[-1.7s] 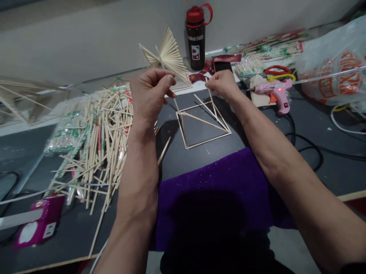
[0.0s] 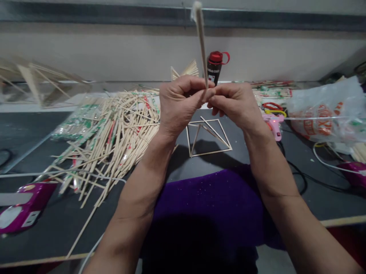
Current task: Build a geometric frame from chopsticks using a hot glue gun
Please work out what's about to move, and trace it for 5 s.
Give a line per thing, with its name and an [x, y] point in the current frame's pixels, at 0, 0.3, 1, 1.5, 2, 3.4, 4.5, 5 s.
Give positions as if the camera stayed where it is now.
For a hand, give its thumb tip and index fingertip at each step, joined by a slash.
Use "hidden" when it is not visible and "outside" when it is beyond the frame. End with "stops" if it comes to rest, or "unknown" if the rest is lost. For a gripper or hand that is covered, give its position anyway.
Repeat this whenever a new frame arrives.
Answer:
wooden chopstick with glue on its tip: [202, 49] [221, 51] [175, 56] [187, 53] [180, 57] hidden [157, 53] [169, 59]
left hand: [216, 85]/[207, 87] [219, 89]/[210, 90] [204, 75]/[202, 78] [213, 85]/[211, 87] [210, 82]/[206, 83] [193, 68]/[192, 50] [143, 47]/[161, 32] [146, 50]/[168, 39]
right hand: [202, 97]/[206, 104] [203, 101]/[205, 104] [201, 89]/[209, 100] [203, 100]/[210, 106] [203, 94]/[211, 102] [246, 89]/[246, 88] [218, 131]/[216, 129] [233, 123]/[229, 125]

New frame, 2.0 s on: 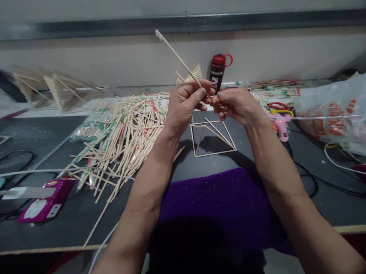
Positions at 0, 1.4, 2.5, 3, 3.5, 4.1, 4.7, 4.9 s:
wooden chopstick with glue on its tip: [183, 64] [153, 61] [161, 56] [169, 60] [169, 63] [176, 60] stops
left hand: [213, 84]/[209, 85] [195, 73]/[194, 57] [150, 56]/[166, 41] [153, 58]/[173, 47] [164, 54]/[178, 48] [177, 53]/[199, 58] [186, 59]/[205, 67] [189, 62]/[206, 67]
right hand: [206, 95]/[215, 103] [249, 89]/[249, 88] [222, 131]/[220, 129] [237, 123]/[233, 125] [254, 131]/[248, 130] [271, 141]/[270, 144] [277, 129]/[281, 124] [275, 132]/[279, 125]

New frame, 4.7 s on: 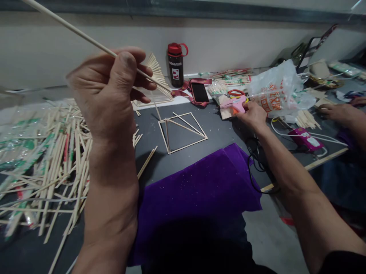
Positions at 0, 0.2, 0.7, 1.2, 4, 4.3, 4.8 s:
wooden chopstick with glue on its tip: [106, 49] [104, 49] [111, 67] [100, 70] [97, 69] [99, 67] [98, 66]
pink hot glue gun: [236, 104] [236, 105] [223, 53] [197, 55] [198, 96] [199, 100] [199, 100]
left hand: [120, 48]/[143, 56] [125, 51]/[145, 56] [125, 54]/[124, 58] [86, 37]/[106, 63] [80, 54]/[100, 58] [72, 50]/[105, 61] [78, 50]/[106, 60]
right hand: [238, 115]/[241, 109] [236, 117]/[239, 110] [212, 73]/[214, 77] [186, 76]/[191, 85] [201, 107]/[205, 108] stops

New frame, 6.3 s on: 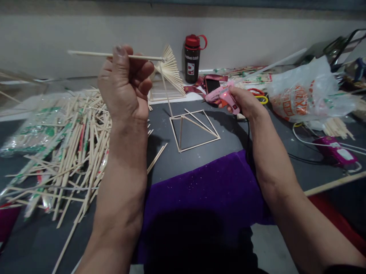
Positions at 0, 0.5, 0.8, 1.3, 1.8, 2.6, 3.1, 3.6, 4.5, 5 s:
wooden chopstick with glue on its tip: [117, 56] [109, 51] [112, 50] [147, 69] [172, 84] [193, 93] [197, 95] [197, 95] [196, 95] [200, 95]
pink hot glue gun: [224, 94] [241, 79] [260, 78] [265, 94] [261, 99] [255, 106] stops
left hand: [90, 44]/[120, 53] [67, 38]/[114, 45] [93, 35]/[119, 48] [157, 67]/[159, 72] [189, 93]/[188, 92] [196, 103]/[196, 98] [199, 104]/[198, 102] [199, 103]/[199, 104] [200, 105]/[199, 102] [201, 105]/[201, 101]
right hand: [223, 87]/[221, 97] [241, 102]/[237, 89] [258, 105]/[251, 91] [263, 117]/[262, 107] unknown

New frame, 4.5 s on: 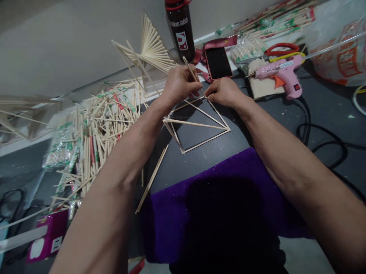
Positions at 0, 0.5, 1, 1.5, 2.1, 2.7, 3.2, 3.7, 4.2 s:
wooden chopstick with glue on its tip: [193, 77] [197, 75] [197, 76] [198, 76] [198, 78] [198, 77] [200, 84] [205, 83] [201, 79]
wooden chopstick: [206, 115] [206, 115] [206, 115] [206, 115] [206, 115] [205, 115] [203, 119] [199, 112] [213, 98]
left hand: [200, 89]/[197, 85] [202, 89]/[200, 84] [201, 90]/[200, 85] [200, 89]/[202, 88] [202, 91]/[202, 85] [202, 75]/[206, 71] [199, 83]/[205, 82] [203, 89]/[208, 88] [205, 87]/[207, 90]
right hand: [209, 98]/[203, 96] [210, 98]/[203, 97] [209, 97]/[204, 95] [203, 77]/[195, 72] [203, 112]/[208, 112] [201, 110]/[199, 110] [202, 118]/[199, 120] [207, 116]/[202, 113] [211, 100]/[214, 101]

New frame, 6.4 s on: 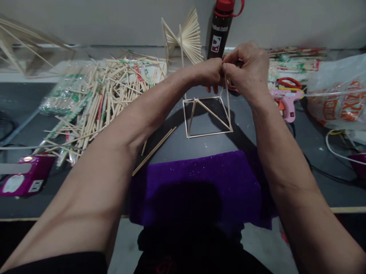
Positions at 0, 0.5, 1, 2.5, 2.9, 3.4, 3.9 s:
left hand: [224, 89]/[228, 89] [224, 91]/[227, 90] [223, 85]/[227, 87] [231, 83]/[234, 82] [233, 85]/[236, 83] [230, 85]/[235, 81] [226, 85]/[233, 82]
right hand: [225, 67]/[221, 69] [229, 69]/[228, 68] [230, 68]/[230, 67] [228, 75]/[236, 66] [225, 83]/[231, 84] [300, 74]/[292, 71] [281, 113]/[288, 110]

